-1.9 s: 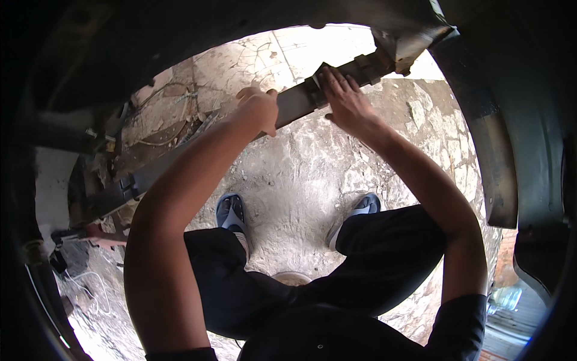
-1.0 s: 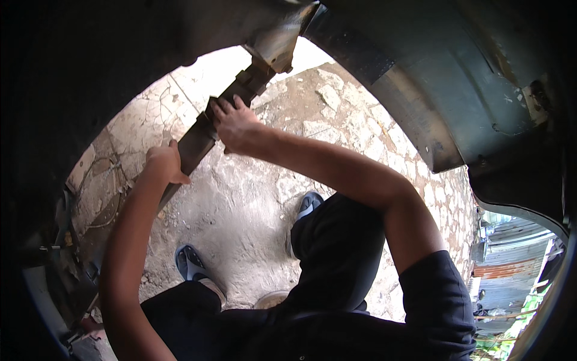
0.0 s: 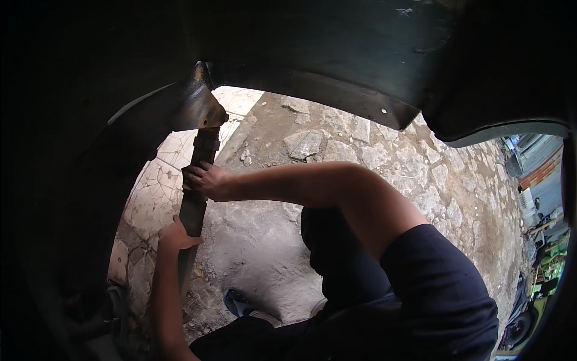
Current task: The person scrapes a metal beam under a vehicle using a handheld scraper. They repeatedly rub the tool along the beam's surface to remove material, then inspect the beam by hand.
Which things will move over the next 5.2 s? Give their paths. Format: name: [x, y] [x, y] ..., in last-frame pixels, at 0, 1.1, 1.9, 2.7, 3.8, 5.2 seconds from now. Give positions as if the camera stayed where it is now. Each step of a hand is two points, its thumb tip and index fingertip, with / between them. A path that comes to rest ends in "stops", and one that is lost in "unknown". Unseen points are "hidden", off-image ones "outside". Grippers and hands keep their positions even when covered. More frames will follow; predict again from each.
small dark abrasive scraper sheet: [188, 175] [194, 175] [198, 166] [194, 166] [196, 167] hidden
left hand: [201, 243]/[170, 217] [205, 242]/[175, 216] [211, 236]/[182, 208] [209, 232]/[191, 222] [205, 240]/[180, 213] [186, 216]/[173, 193]
right hand: [211, 199]/[191, 184] [219, 200]/[197, 182] [226, 195]/[203, 171] [225, 197]/[199, 172] [219, 198]/[196, 175] [219, 192]/[191, 171]

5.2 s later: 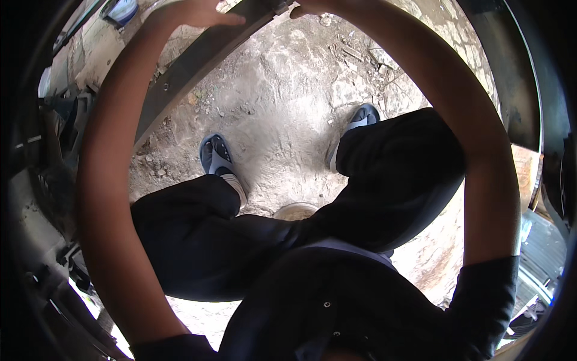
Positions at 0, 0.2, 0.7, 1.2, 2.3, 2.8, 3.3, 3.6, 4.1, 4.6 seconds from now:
left hand: [232, 19]/outside outside outside outside [196, 29]/[195, 19] [215, 19]/[213, 11] [217, 22]/[213, 13] [216, 17]/[211, 9] outside outside
right hand: [300, 15]/outside [297, 20]/outside [300, 25]/outside [303, 28]/outside [293, 12]/outside [303, 24]/outside [302, 24]/outside [305, 26]/outside [296, 15]/[293, 6] [306, 30]/outside

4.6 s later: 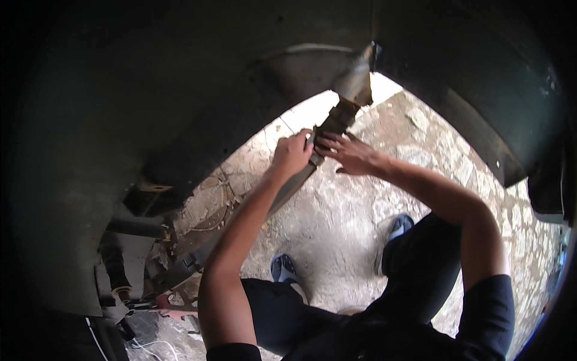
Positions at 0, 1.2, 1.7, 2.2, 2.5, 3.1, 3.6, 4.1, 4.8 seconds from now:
left hand: [312, 147]/[307, 135] [313, 149]/[308, 138] [314, 146]/[308, 143] [316, 137]/[309, 134] [311, 139]/[301, 132] [304, 191]/[292, 162] [304, 187]/[290, 159] [300, 185]/[278, 157] [304, 183]/[282, 156]
right hand: [338, 172]/[318, 149] [320, 153]/[311, 136] [327, 156]/[319, 141] [331, 161]/[320, 141] [330, 169]/[314, 139] [332, 172]/[314, 139] [333, 164]/[317, 139] [323, 159]/[313, 143] [337, 164]/[318, 141]

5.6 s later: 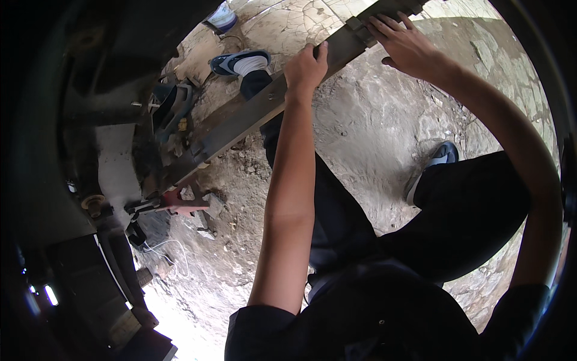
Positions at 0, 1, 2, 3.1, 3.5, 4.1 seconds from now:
small dark abrasive scraper sheet: [371, 22] hidden hidden [372, 19] [381, 10] [377, 17]
right hand: [391, 61]/[369, 23] [379, 53]/[364, 19] [384, 48]/[370, 13] [377, 63]/[366, 17] [386, 53]/[372, 7] [380, 58]/[372, 16]

